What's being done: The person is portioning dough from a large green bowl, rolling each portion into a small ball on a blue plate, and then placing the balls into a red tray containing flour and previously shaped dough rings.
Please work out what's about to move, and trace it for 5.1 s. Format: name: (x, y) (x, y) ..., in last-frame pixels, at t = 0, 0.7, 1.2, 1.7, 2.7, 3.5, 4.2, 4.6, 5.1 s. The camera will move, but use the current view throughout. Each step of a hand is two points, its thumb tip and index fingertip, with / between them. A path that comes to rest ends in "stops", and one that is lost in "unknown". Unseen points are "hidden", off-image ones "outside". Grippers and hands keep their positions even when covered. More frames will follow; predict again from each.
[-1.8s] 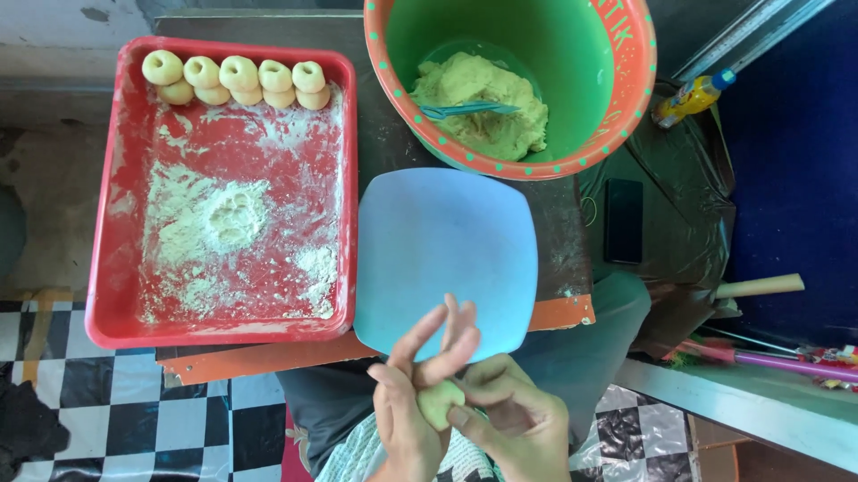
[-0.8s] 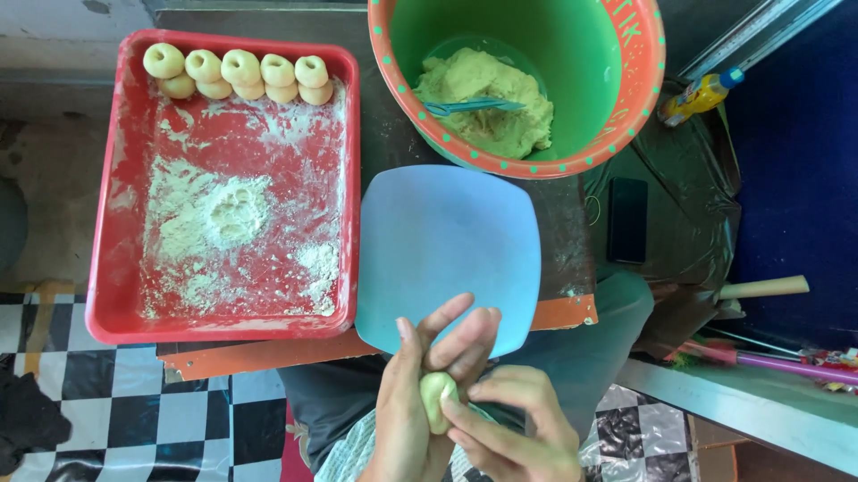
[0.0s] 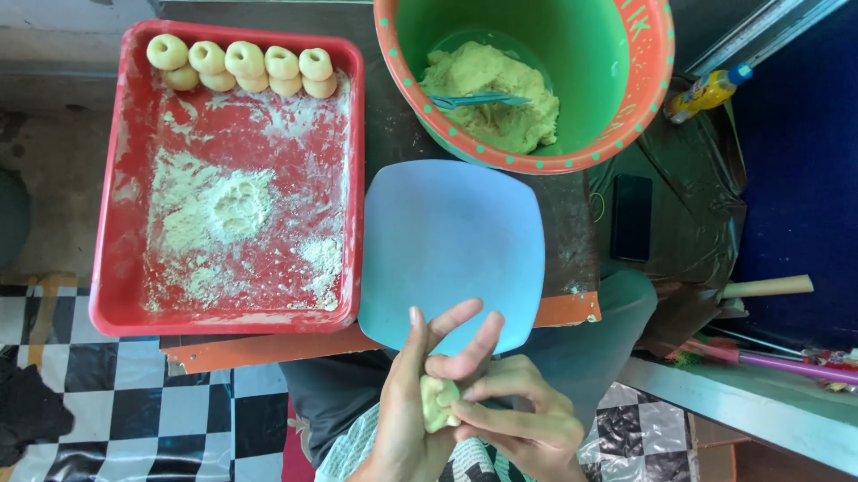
small pale yellow dough ball: (438, 403) (443, 391) (435, 400) (451, 422) (439, 427) (432, 419) (430, 394) (442, 402) (445, 387)
left hand: (407, 315)/(473, 309) (410, 318)/(473, 301) (398, 321)/(463, 300) (421, 352)/(498, 341) (418, 349)/(505, 362) (400, 340)/(473, 338) (393, 315)/(459, 296) (408, 322)/(468, 292) (404, 312)/(473, 294)
right hand: (454, 438)/(457, 414) (435, 421)/(443, 409) (452, 431)/(464, 400) (451, 431)/(455, 354) (442, 434)/(465, 378) (444, 410)/(466, 369) (457, 423)/(474, 367) (425, 419)/(431, 349) (466, 432)/(449, 377)

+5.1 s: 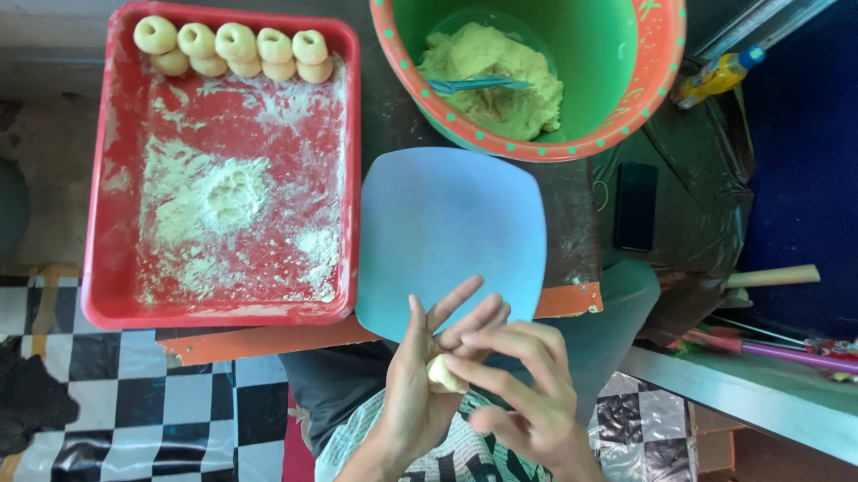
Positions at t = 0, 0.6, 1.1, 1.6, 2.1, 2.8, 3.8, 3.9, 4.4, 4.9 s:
small pale yellow dough ball: (446, 375) hidden hidden hidden hidden (450, 367) (471, 384) (468, 385) (463, 394) (462, 383)
left hand: (406, 299)/(476, 282) (430, 395)/(447, 288) (453, 317)/(495, 278) (446, 326)/(488, 305) (405, 299)/(463, 256) (336, 356)/(342, 261) (468, 396)/(460, 338) (468, 403)/(463, 353) (466, 405)/(455, 370) (465, 401)/(450, 358)
right hand: (466, 420)/(451, 366) (385, 439)/(344, 346) (393, 401)/(358, 315) (428, 383)/(392, 297) (439, 398)/(394, 328) (466, 391)/(444, 321) (491, 411)/(502, 381) (491, 406)/(500, 378) (484, 411)/(489, 391) (485, 413)/(494, 389)

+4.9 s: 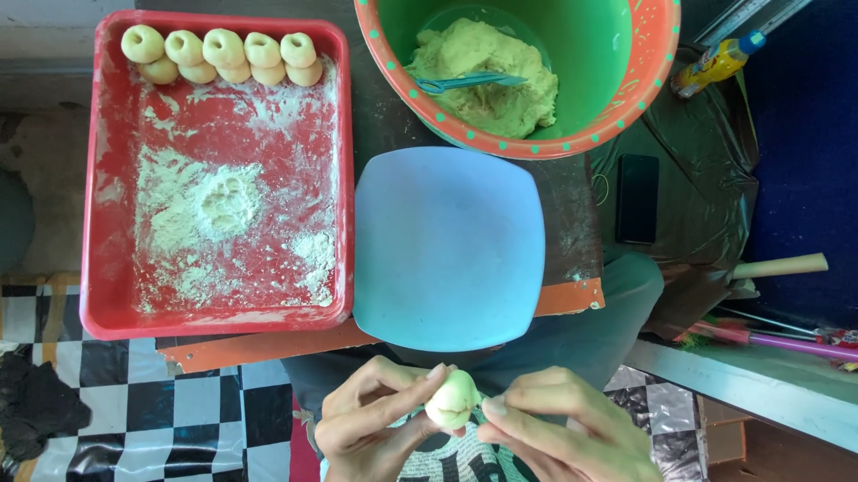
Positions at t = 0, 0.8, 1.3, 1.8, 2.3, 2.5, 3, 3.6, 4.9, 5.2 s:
small pale yellow dough ball: (452, 399) (457, 383) (456, 377) (457, 394) (452, 397) (453, 401) (459, 407) (471, 408) (467, 415) (474, 408)
left hand: (457, 416)/(439, 373) (461, 405)/(444, 361) (461, 401)/(459, 372) (462, 413)/(451, 374) (450, 415)/(441, 383) (450, 411)/(444, 389) (460, 423)/(446, 377) (474, 429)/(464, 378) (465, 433)/(457, 384) (464, 419)/(463, 375)
right hand: (476, 429)/(482, 406) (486, 414)/(487, 392) (474, 393)/(480, 376) (476, 419)/(480, 403) (480, 416)/(485, 394) (468, 419)/(478, 405) (485, 431)/(491, 311) (477, 417)/(489, 297) (537, 402)/(512, 292) (481, 427)/(510, 323)

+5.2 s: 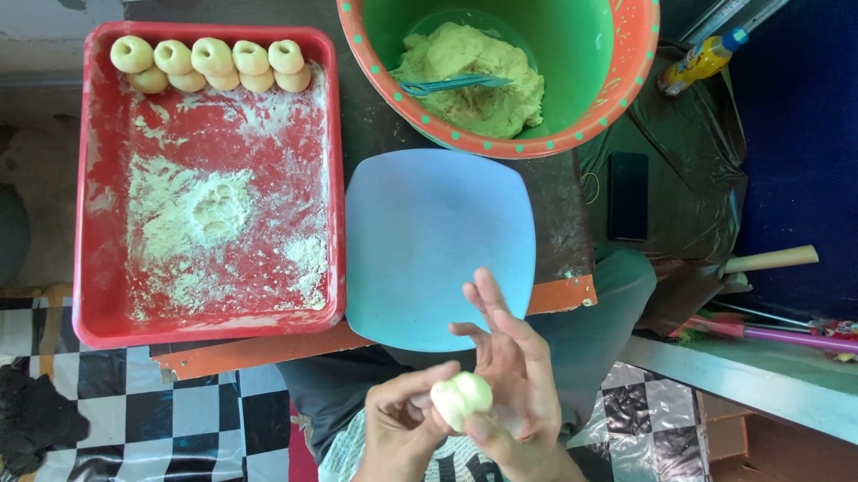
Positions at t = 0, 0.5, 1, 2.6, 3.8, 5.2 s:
small pale yellow dough ball: (461, 400) (472, 403) (431, 360) (447, 363) hidden hidden
left hand: (454, 412)/(452, 369) (468, 421)/(465, 366) (369, 348)/(419, 268) (423, 315)/(457, 270) (393, 287)/(430, 233) (398, 296)/(431, 245)
right hand: (466, 418)/(493, 314) (474, 421)/(481, 318) (430, 387)/(448, 351) (426, 404)/(393, 348) (396, 417)/(338, 352) (390, 453)/(348, 352)

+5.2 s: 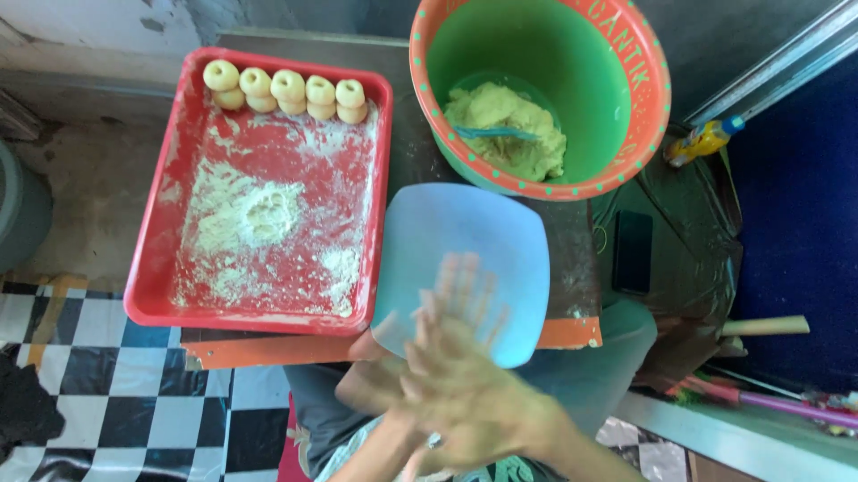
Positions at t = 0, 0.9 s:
left hand: (426, 300)/(459, 259) (458, 313)/(488, 288)
right hand: (406, 446)/(382, 340) (444, 347)/(423, 274)

